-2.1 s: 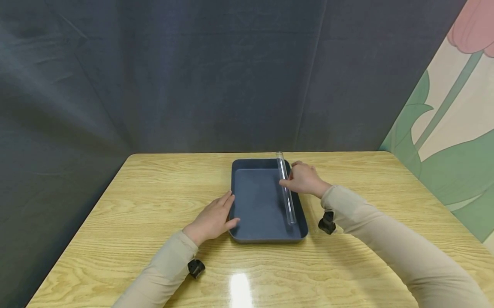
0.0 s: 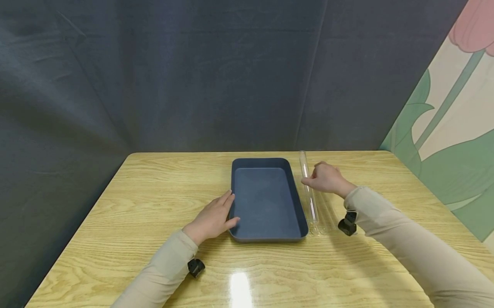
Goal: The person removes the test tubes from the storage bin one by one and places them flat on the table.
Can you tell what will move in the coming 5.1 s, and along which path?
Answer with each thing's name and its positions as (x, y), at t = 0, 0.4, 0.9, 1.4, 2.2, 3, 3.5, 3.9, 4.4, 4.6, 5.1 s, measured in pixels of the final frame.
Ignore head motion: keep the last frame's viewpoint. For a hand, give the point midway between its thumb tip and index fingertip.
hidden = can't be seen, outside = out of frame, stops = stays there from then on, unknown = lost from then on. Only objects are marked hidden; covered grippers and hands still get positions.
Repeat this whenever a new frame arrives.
clear glass test tube: (309, 187) (312, 188) (317, 189) (324, 191) (331, 193) (334, 196) (336, 199) (336, 200) stops
right hand: (316, 183) (319, 184) (325, 184) (330, 185) (336, 187) (338, 188) (340, 190) (340, 192) stops

